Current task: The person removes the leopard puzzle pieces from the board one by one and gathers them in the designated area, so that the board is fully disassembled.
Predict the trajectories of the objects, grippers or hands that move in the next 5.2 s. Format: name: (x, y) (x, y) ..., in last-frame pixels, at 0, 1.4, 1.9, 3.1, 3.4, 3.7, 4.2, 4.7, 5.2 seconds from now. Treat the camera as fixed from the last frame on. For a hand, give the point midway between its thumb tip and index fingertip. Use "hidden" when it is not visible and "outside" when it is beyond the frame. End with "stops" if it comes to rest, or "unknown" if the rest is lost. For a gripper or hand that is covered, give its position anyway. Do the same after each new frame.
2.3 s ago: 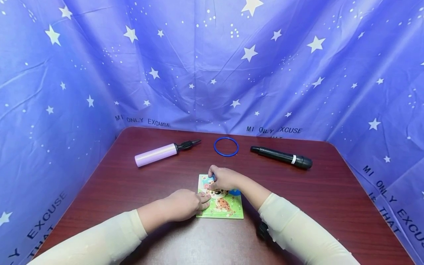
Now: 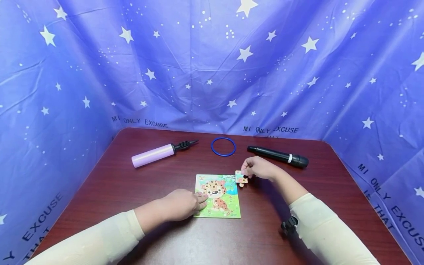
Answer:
puzzle edge piece with spotted leopard forehead: (217, 183) (217, 183) (216, 183) (218, 181) (222, 176) (235, 169) (262, 176) stops
right hand: (245, 173) (227, 174) (214, 188) (217, 180) (222, 173) (237, 166) (264, 173) stops

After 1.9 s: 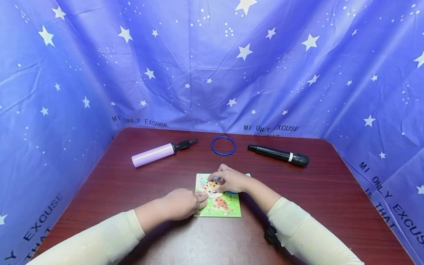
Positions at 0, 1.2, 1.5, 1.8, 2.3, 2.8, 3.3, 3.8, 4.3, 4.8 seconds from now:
puzzle edge piece with spotted leopard forehead: (216, 182) (218, 181) (222, 176) (235, 169) (262, 175) (262, 178) (261, 175) (265, 178) stops
right hand: (214, 187) (217, 180) (222, 173) (237, 165) (264, 172) (263, 176) (264, 174) (267, 176) (265, 176) (260, 171)

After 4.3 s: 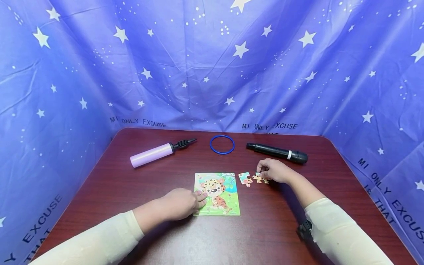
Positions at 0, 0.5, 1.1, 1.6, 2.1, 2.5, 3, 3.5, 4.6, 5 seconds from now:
puzzle corner piece with blue-green foliage: (227, 181) (227, 181) (226, 181) (226, 181) (227, 180) (228, 178) (248, 170) (276, 173) (278, 178) (278, 178)
right hand: (263, 174) (259, 169) (224, 185) (223, 189) (225, 182) (229, 180) (248, 170) (277, 171) (268, 168) (229, 193)

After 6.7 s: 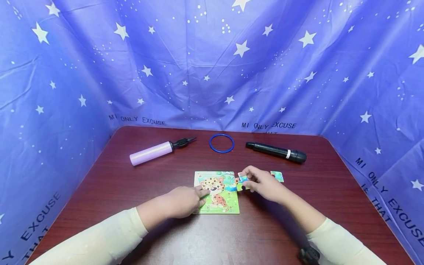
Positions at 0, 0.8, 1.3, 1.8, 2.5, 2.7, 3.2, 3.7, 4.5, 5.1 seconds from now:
puzzle edge piece with blue pond and grass: (241, 183) (277, 192) (280, 192) stops
puzzle center piece with leopard muzzle: (216, 191) (216, 191) (216, 191) (216, 191) (216, 191) (216, 191) (215, 190) (219, 187) (263, 189) (263, 190)
right hand: (245, 181) (284, 190) (286, 190) (272, 177) (221, 195) (222, 195) (221, 193) (227, 183) (270, 185) (271, 187)

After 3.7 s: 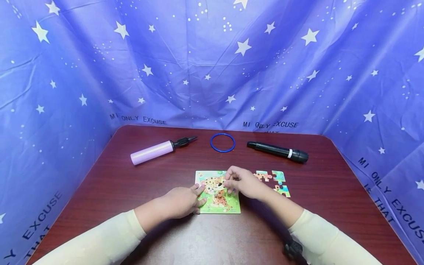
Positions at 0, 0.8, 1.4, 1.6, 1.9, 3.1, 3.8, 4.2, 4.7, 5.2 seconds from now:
puzzle center piece with leopard muzzle: (221, 187) (264, 189) stops
puzzle edge piece with grass and leopard cheek: (207, 191) (207, 191) (207, 191) (207, 191) (207, 191) (206, 191) (207, 188) (224, 181) (247, 189) (248, 192)
right hand: (228, 183) (272, 185) (273, 187) (273, 187) (273, 187) (215, 196) (216, 193) (233, 181) (260, 191) (261, 193)

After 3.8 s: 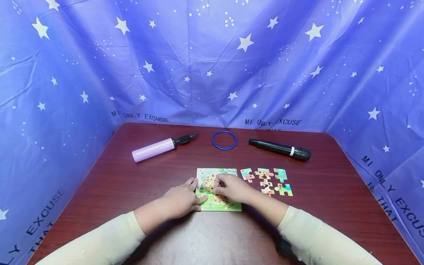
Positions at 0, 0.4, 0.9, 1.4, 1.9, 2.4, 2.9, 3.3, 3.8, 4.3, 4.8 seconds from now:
puzzle edge piece with grass and leopard cheek: (208, 186) (225, 179) (248, 188) stops
puzzle corner piece with green grass: (207, 203) (207, 203) (207, 203) (207, 203) (207, 203) (207, 203) (207, 201) (207, 201) (207, 200) (209, 198) (233, 187)
left hand: (208, 206) (207, 206) (208, 205) (208, 205) (208, 205) (208, 205) (205, 197) stops
right hand: (218, 191) (235, 179) (261, 190) (263, 191) (257, 185) (215, 199) (214, 202) (215, 202) (217, 201) (218, 198) (242, 185)

